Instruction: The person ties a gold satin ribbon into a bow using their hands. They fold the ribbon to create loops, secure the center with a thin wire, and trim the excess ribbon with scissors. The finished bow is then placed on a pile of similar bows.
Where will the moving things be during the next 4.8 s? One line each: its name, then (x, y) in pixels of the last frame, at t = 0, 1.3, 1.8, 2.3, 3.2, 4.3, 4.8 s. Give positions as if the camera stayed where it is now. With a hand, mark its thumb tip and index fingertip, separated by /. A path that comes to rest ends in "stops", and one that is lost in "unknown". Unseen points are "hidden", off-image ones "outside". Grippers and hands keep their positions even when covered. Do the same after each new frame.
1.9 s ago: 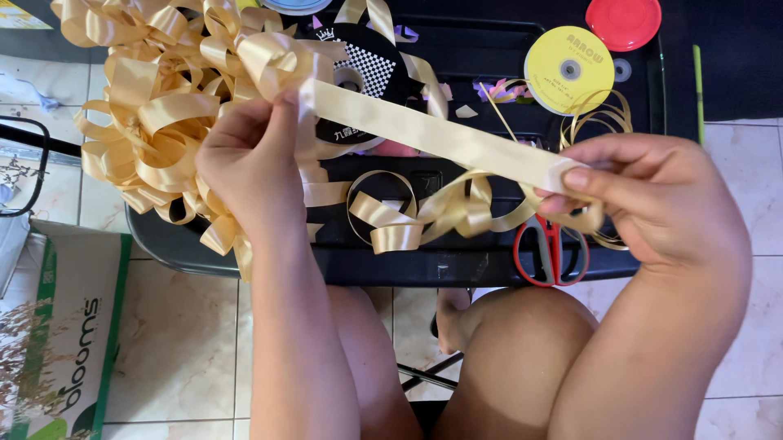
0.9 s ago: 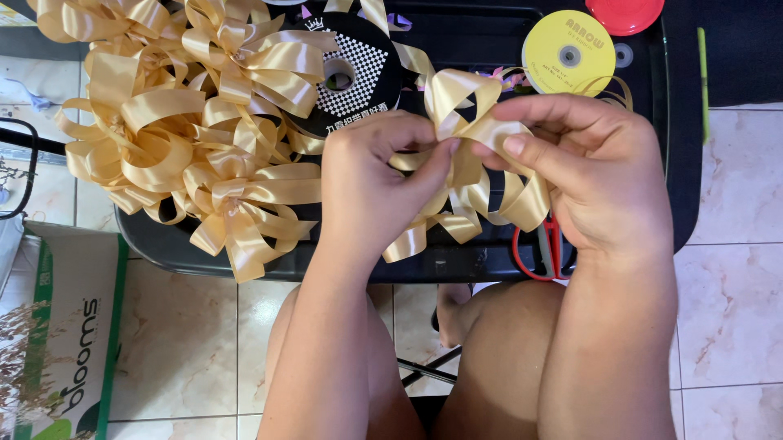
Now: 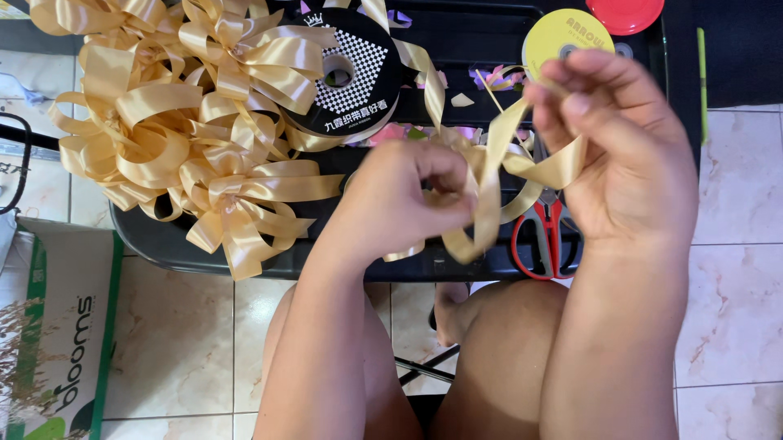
gold satin ribbon bow: (492, 171) (459, 142) (473, 133) (450, 144) (450, 158) (465, 140) (472, 143)
left hand: (463, 204)/(441, 212) (483, 119)/(476, 129) (488, 148)/(483, 141) (442, 152)/(449, 146) (442, 157)/(450, 147) (460, 139)/(415, 175) (454, 155)/(443, 165)
right hand: (570, 105)/(575, 62) (489, 196)/(471, 173) (493, 147)/(537, 153) (458, 154)/(475, 154) (455, 177)/(461, 167) (467, 147)/(470, 128) (475, 145)/(474, 125)

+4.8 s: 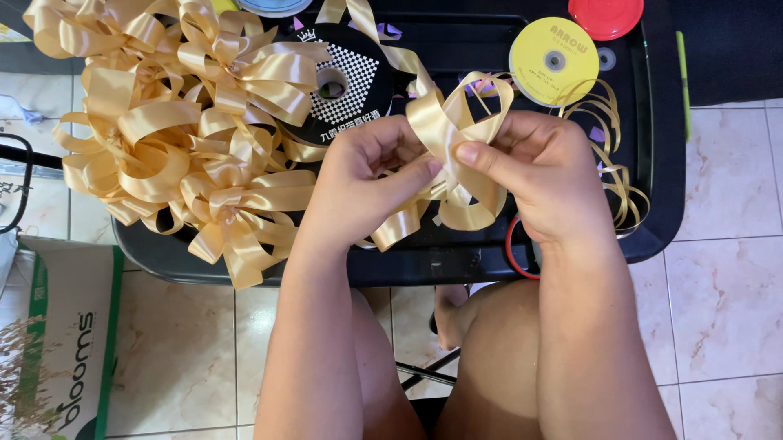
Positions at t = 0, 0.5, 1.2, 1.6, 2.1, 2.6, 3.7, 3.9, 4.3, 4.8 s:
gold satin ribbon bow: (455, 147) (456, 147) (469, 152) (458, 133) (464, 132) (459, 137) (453, 175) (446, 171) (329, 107) (427, 113)
left hand: (438, 159)/(428, 168) (429, 161)/(420, 180) (404, 109)/(421, 103) (408, 112)/(415, 127) (412, 142)/(429, 138) (453, 133)/(437, 153) (431, 171)/(430, 178) (419, 173)/(413, 179) (319, 120)/(317, 130) (393, 136)/(392, 131)
right hand: (459, 148)/(457, 129) (459, 150)/(458, 130) (488, 168)/(499, 134) (468, 136)/(470, 110) (475, 131)/(490, 108) (466, 142)/(471, 119) (456, 182)/(480, 106) (457, 164)/(463, 115) (612, 110)/(661, 56) (452, 161)/(461, 139)

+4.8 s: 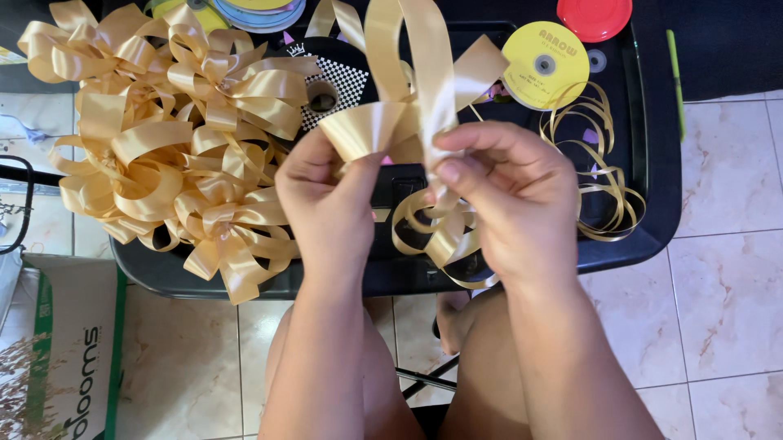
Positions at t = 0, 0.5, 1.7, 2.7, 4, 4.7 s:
gold satin ribbon bow: (410, 120) (436, 124) (456, 188) (451, 198) (490, 166) (445, 152)
left hand: (379, 143)/(377, 138) (425, 152)/(423, 139) (442, 202)/(424, 213) (431, 200)/(415, 214) (426, 174)/(443, 144) (390, 146)/(415, 143)
right hand: (436, 167)/(443, 144) (442, 139)/(465, 151) (453, 218)/(448, 136) (469, 202)/(453, 162) (516, 170)/(498, 148) (452, 160)/(451, 135)

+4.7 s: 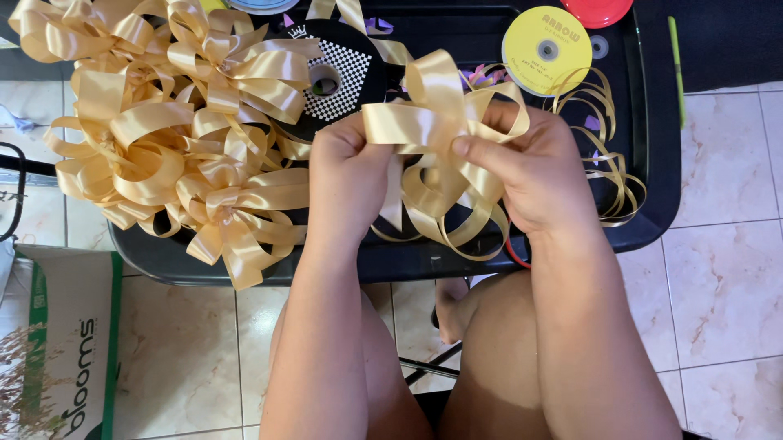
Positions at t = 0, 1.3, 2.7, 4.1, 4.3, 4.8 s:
gold satin ribbon bow: (448, 137) (449, 135) (465, 165) (450, 113) (453, 112) (444, 117)
left hand: (392, 132)/(417, 128) (449, 134)/(425, 134) (451, 170)/(442, 166) (444, 128)/(430, 144) (453, 132)/(442, 141) (427, 122)/(412, 135)
right hand: (455, 145)/(453, 120) (459, 145)/(466, 135) (477, 165)/(498, 118) (465, 116)/(460, 172) (469, 116)/(457, 172) (470, 129)/(470, 159)

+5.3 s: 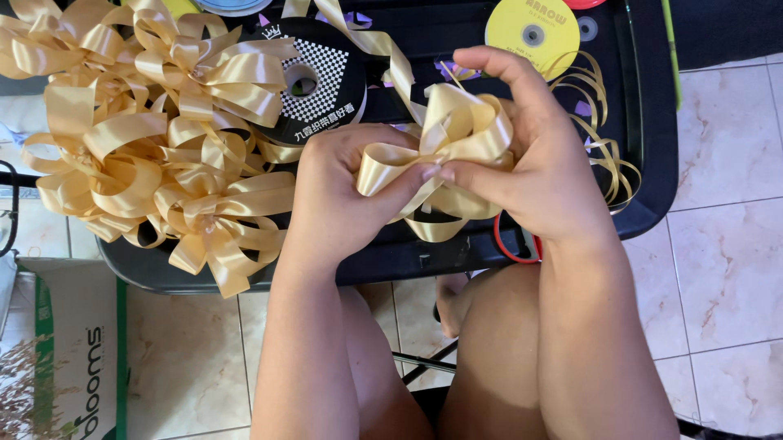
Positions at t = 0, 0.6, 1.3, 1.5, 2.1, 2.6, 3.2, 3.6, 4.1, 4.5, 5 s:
gold satin ribbon bow: (443, 153) (442, 133) (445, 140) (440, 151) (453, 167) (505, 147) (431, 135) (427, 134) (435, 128) stops
left hand: (434, 164)/(428, 163) (420, 128)/(422, 156) (432, 149)/(426, 164) (421, 154)/(404, 179) (449, 198)/(428, 115) (336, 135)/(332, 70) (370, 112)/(377, 145) (390, 153)/(390, 158) (427, 170)/(408, 132) (435, 128)/(414, 119) (441, 126)/(425, 121)
right hand: (429, 170)/(457, 60) (433, 148)/(472, 49) (430, 153)/(479, 82) (437, 174)/(449, 88) (448, 183)/(460, 164) (555, 152)/(511, 104) (445, 140)/(456, 119) (443, 138)/(449, 104) (451, 127)/(466, 108) (447, 133)/(448, 108) (454, 133)/(456, 111)

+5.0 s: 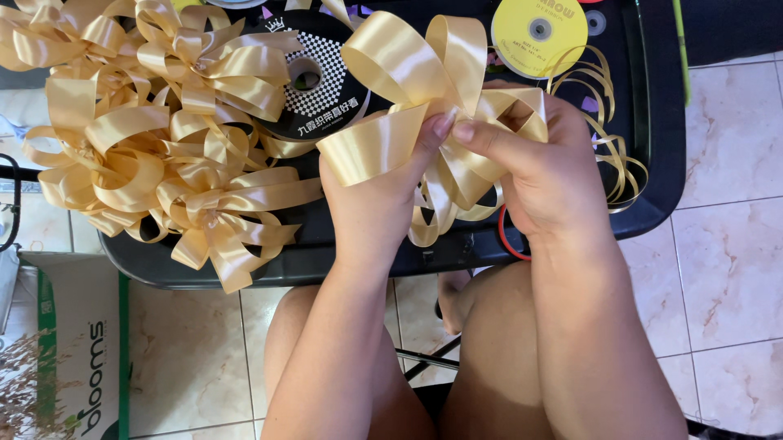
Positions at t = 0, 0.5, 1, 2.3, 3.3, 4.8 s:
gold satin ribbon bow: (443, 116) (446, 159) (450, 187) (290, 343) (397, 207) (247, 355)
red-handled scissors: (511, 236) (511, 236) (511, 236) (544, 314) (574, 310) (575, 305)
left hand: (445, 119)/(429, 113) (379, 271)/(418, 191) (444, 199)/(435, 210) (257, 354)/(273, 285) (374, 208)/(359, 192) (188, 335)/(237, 342)
right hand: (458, 126)/(460, 104) (472, 161)/(485, 88) (465, 198)/(455, 136) (560, 331)/(496, 278) (571, 308)/(532, 305) (665, 304)/(510, 288)

